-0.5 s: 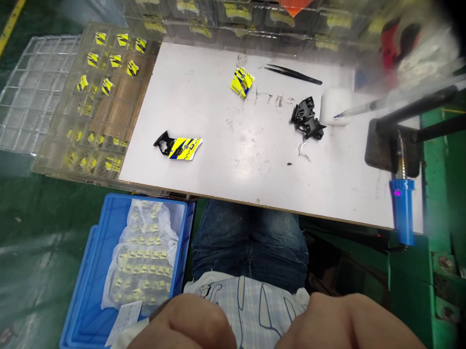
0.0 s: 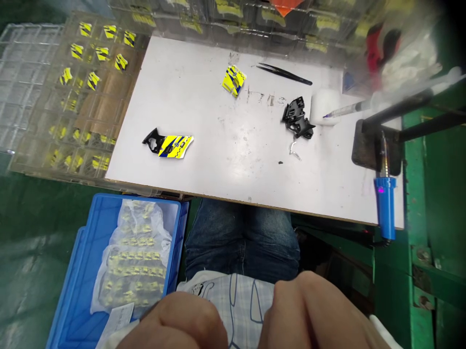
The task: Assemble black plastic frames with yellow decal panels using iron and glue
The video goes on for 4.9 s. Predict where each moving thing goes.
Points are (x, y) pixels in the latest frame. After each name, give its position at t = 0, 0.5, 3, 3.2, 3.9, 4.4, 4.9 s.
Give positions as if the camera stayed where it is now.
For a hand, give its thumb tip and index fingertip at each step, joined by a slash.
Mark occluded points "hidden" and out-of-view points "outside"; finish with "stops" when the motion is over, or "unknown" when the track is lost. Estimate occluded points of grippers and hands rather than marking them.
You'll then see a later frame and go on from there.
white tissue: hidden (263, 251) hidden (328, 274) (281, 214) (280, 214) (275, 217)

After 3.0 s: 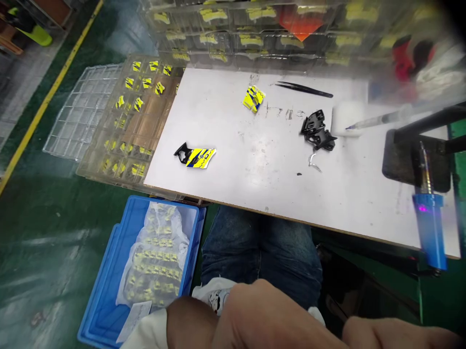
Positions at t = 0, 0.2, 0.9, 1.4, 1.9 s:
white tissue: hidden (343, 283) (299, 224) (298, 224) (293, 227)

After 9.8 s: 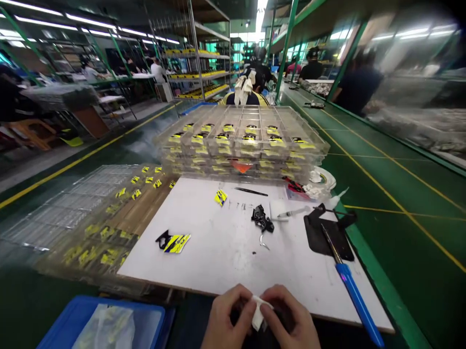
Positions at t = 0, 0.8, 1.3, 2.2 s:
white tissue: (258, 312) (262, 308) (261, 304) (263, 304)
left hand: (256, 295)/(256, 314) (250, 287)/(250, 313) (255, 295)/(253, 312) (253, 301)/(246, 309)

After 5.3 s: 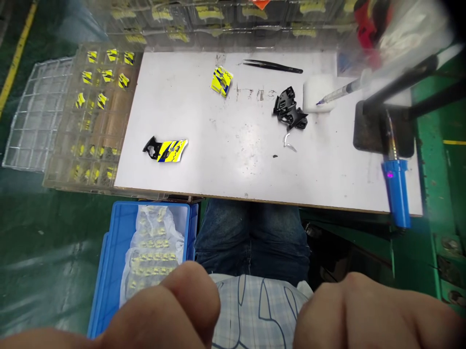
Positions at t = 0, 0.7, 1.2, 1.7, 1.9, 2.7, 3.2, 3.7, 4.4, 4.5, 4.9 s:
white tissue: hidden hidden (271, 232) (268, 208) (268, 204) (246, 197) (266, 195) (285, 229) (282, 224) stops

